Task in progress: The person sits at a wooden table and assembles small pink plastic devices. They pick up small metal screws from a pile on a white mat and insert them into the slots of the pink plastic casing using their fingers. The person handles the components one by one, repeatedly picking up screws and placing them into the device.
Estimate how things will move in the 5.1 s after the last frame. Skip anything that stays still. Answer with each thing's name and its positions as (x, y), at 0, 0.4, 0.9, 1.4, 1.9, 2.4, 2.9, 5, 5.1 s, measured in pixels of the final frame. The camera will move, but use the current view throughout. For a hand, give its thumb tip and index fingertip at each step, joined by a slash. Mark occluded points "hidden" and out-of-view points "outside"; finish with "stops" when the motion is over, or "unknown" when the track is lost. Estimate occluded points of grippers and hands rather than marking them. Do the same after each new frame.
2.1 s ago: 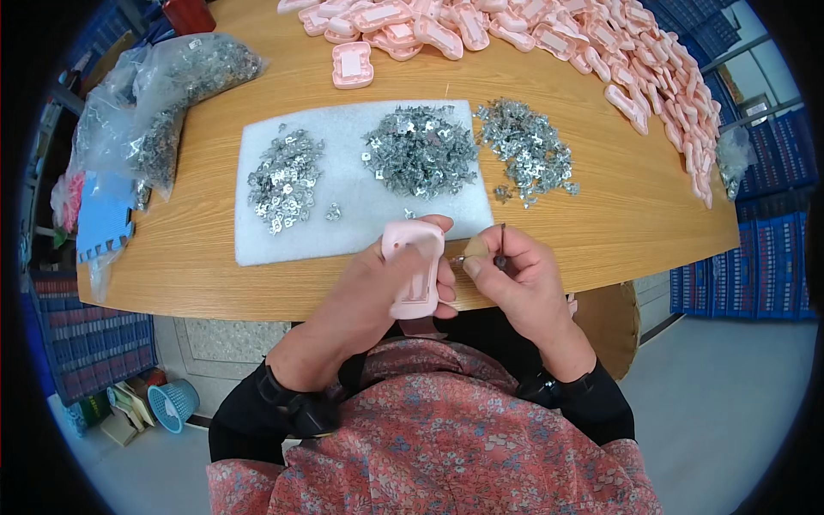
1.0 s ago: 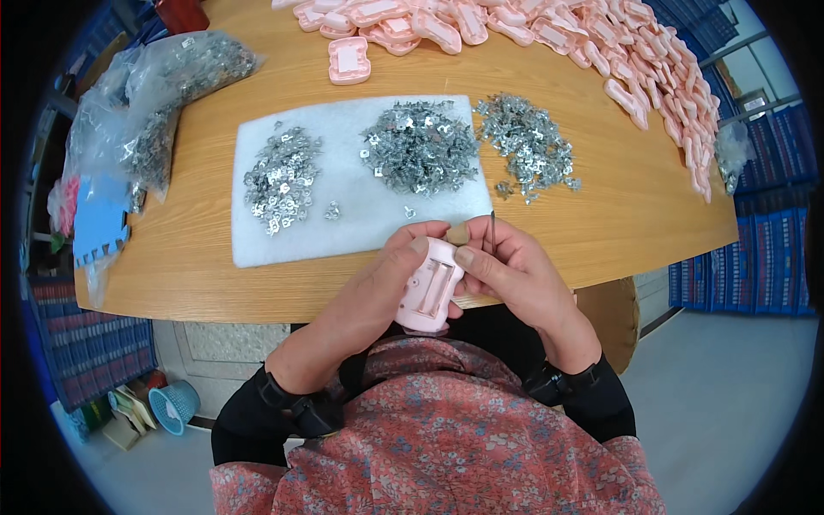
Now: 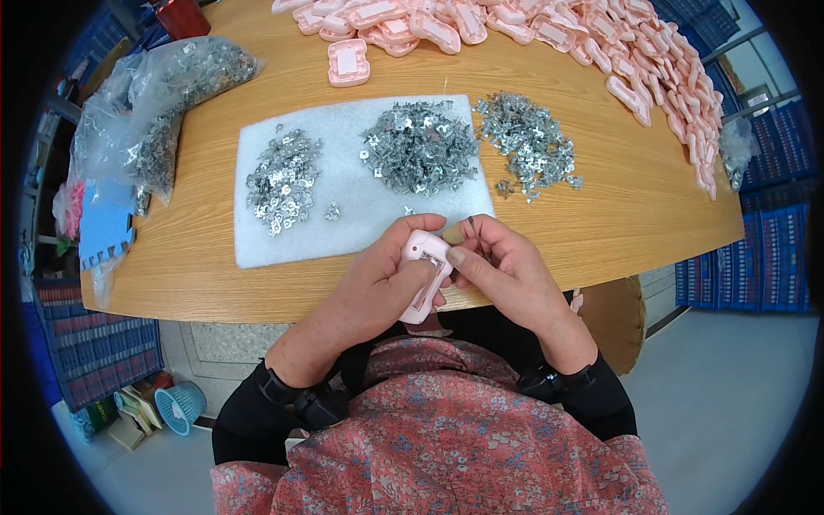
pink plastic casing: (424, 276) (438, 285) (393, 263) (404, 276) (421, 256) (462, 258) (543, 272) (482, 229) (480, 230)
small screwdriver: (478, 241) (488, 242) (492, 238) (485, 229) (544, 240) (555, 317) (591, 302) (559, 226) (553, 227)
left hand: (428, 268)/(441, 224) (440, 269)/(448, 237) (396, 222)/(438, 227) (417, 236)/(452, 256) (416, 210)/(475, 213) (462, 218)/(510, 217) (518, 262)/(519, 245) (516, 244)/(506, 196) (514, 246)/(506, 197)
right hand: (451, 255)/(447, 246) (456, 258)/(459, 252) (457, 246)/(453, 222) (446, 247)/(438, 239) (515, 247)/(514, 241) (515, 332)/(534, 305) (564, 303)/(571, 282) (535, 245)/(528, 238) (532, 247)/(525, 240)

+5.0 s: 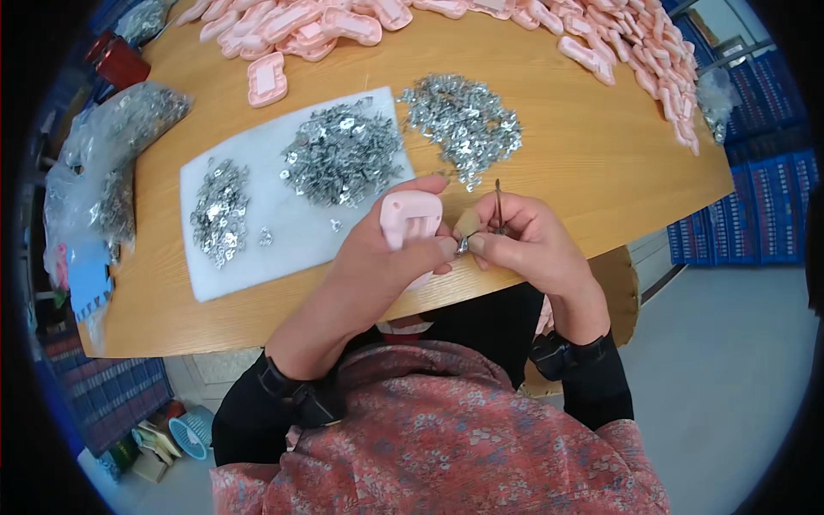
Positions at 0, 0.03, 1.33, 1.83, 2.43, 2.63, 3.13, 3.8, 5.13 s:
pink plastic casing: (411, 232) (409, 233) (385, 279) (396, 287) (403, 297) (405, 300) (359, 285) (363, 281) (394, 287)
small screwdriver: (500, 215) (492, 218) (422, 243) (408, 261) (450, 248) (454, 261) (442, 261) (468, 251) (466, 263)
small metal contact plate: (462, 245) (456, 248) (393, 250) (399, 259) (409, 271) hidden hidden hidden hidden
left hand: (447, 244)/(438, 190) (446, 247)/(437, 191) (354, 219)/(417, 226) (376, 231)/(427, 245) (388, 244)/(425, 243) (392, 272)/(414, 243) (367, 251)/(405, 254) (367, 245)/(418, 234) (401, 255)/(436, 278)
right hand: (473, 240)/(467, 233) (469, 243)/(462, 235) (419, 257)/(422, 247) (417, 267)/(427, 256) (419, 267)/(412, 255) (419, 267)/(416, 251) (401, 271)/(404, 244) (426, 261)/(429, 246) (420, 272)/(428, 258)

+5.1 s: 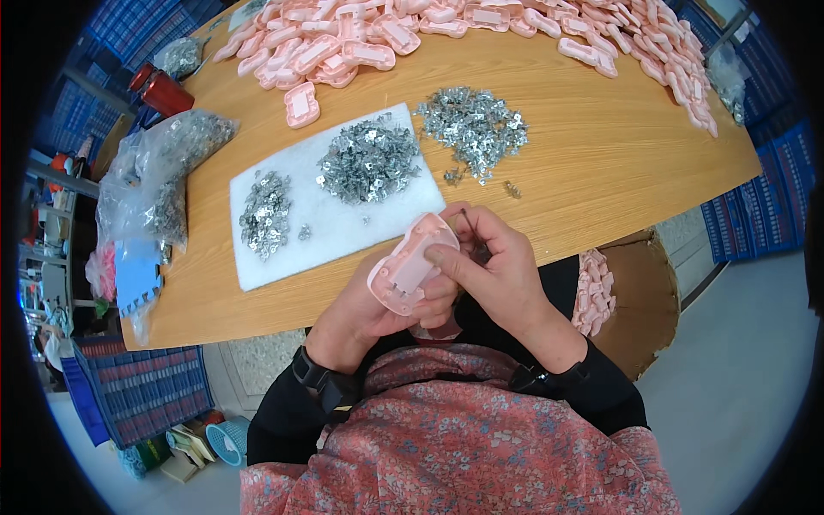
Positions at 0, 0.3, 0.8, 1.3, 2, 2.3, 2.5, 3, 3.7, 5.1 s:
pink plastic casing: (412, 264) (433, 267) (614, 291) hidden hidden hidden hidden hidden hidden hidden
pink plastic casing: (301, 106) (301, 106) (301, 106) (308, 101) (328, 159) (338, 240) (345, 270) (348, 272) (410, 253) (402, 253)
small screwdriver: (475, 241) (500, 230) hidden hidden (589, 239) (571, 216) (556, 209) (541, 199) hidden (475, 230)
small metal contact plate: (510, 188) (510, 188) (510, 188) (510, 188) (510, 188) (510, 188) (510, 188) (504, 187) (436, 252) (438, 254)
left hand: (418, 236)/(448, 254) (442, 239)/(466, 268) (434, 233)/(454, 225) (315, 95)/(283, 83) (298, 139)/(348, 114) (329, 224)/(359, 190) (349, 264)/(367, 227) (358, 267)/(371, 229) (427, 249)/(440, 213) (358, 205)/(404, 211)
right hand: (434, 249)/(442, 239) (472, 241)/(463, 241) (634, 282)/(629, 277) (622, 268)/(619, 266) (570, 227)/(568, 218) (556, 215)/(562, 207) (537, 207)/(544, 193) (516, 198)/(521, 192) (460, 265)/(462, 258) (448, 257)/(452, 250)

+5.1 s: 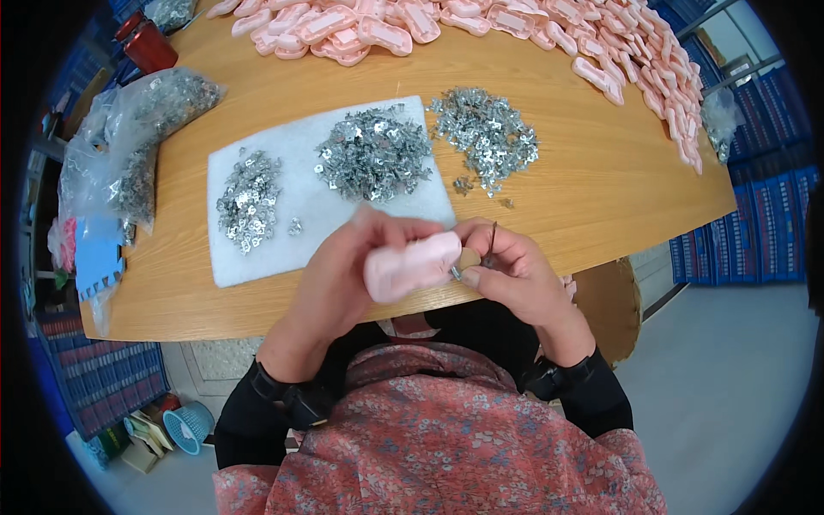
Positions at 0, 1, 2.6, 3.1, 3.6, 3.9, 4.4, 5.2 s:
pink plastic casing: (412, 267) (418, 267) (431, 289) (372, 272) (372, 267) (429, 245) (348, 316) (293, 305)
small screwdriver: (491, 250) hidden (487, 260) (477, 277) (416, 333) (480, 277) (429, 246) (355, 187)
small metal contact plate: (455, 273) (434, 242) hidden hidden hidden hidden hidden hidden
left hand: (371, 210)/(418, 220) (408, 241)/(435, 221) (422, 269)/(436, 234) (372, 233)/(415, 237) (373, 234)/(400, 222) (404, 244)/(415, 210) (328, 291)/(373, 259) (291, 291)/(310, 253)
right hand: (460, 274)/(464, 268) (451, 252)/(460, 245) (451, 272)/(447, 249) (441, 269)/(442, 246) (400, 306)/(408, 287) (435, 288)/(457, 246) (387, 260)/(387, 236) (345, 197)/(331, 184)

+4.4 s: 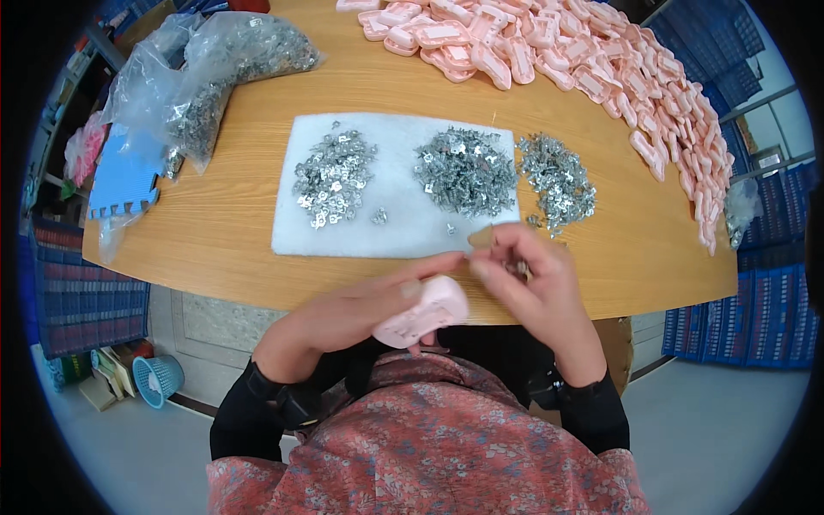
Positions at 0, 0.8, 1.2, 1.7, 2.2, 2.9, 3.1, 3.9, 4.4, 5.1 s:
pink plastic casing: (422, 313) (366, 289) (366, 283) (391, 260) (402, 255) (419, 276) (421, 280) (434, 286) (448, 300) (417, 280)
small screwdriver: (519, 267) (458, 197) (408, 237) (445, 293) (501, 265) (494, 250) (482, 256) (491, 246) (502, 244) (512, 251)
small metal contact plate: hidden hidden (382, 215) (423, 257) (442, 258) (453, 254) (439, 256) (443, 266) hidden hidden
left hand: (421, 285)/(451, 266) (373, 275)/(393, 244) (378, 269)/(389, 235) (413, 257)/(414, 213) (429, 257)/(424, 209) (411, 231)/(448, 227) (405, 229)/(452, 249) (424, 231)/(460, 249) (451, 279)/(467, 263) (426, 252)/(463, 256)
right hand: (477, 270)/(483, 249) (443, 203)/(435, 187) (415, 232)/(406, 214) (435, 273)/(425, 245) (463, 263)/(464, 250) (463, 257)/(469, 236) (452, 263)/(457, 236) (466, 253)/(476, 237) (469, 269)/(469, 252) (475, 258)/(474, 233)

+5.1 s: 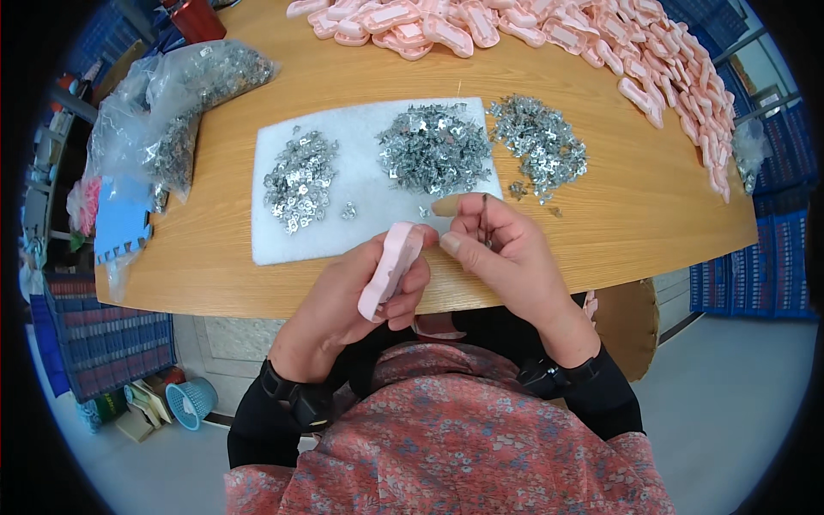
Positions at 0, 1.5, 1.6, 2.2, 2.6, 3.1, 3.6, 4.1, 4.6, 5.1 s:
pink plastic casing: (390, 272) (292, 280) (292, 278) (285, 274) (305, 262) (360, 233) (392, 266) (397, 267) (402, 267) (397, 249)
small screwdriver: (487, 225) (352, 217) (349, 217) (393, 201) (416, 207) (437, 205) (454, 219) (446, 242) (430, 244) (472, 230)
small metal contact plate: hidden (348, 210) (348, 210) (379, 216) (377, 212) (392, 239) (398, 232) (402, 239) hidden hidden
left hand: (394, 241)/(435, 239) (282, 277)/(303, 237) (280, 278)/(302, 236) (297, 267)/(317, 231) (322, 253)/(336, 219) (395, 248)/(394, 206) (352, 210)/(426, 233) (358, 213)/(428, 227) (369, 213)/(430, 229) (366, 197)/(416, 199)
right hand: (445, 240)/(443, 212) (361, 220)/(355, 202) (359, 217)/(352, 199) (391, 208)/(387, 194) (384, 209)/(385, 197) (402, 235)/(406, 215) (411, 234)/(420, 215) (424, 240)/(423, 225) (426, 250)/(416, 228) (434, 236)/(445, 210)

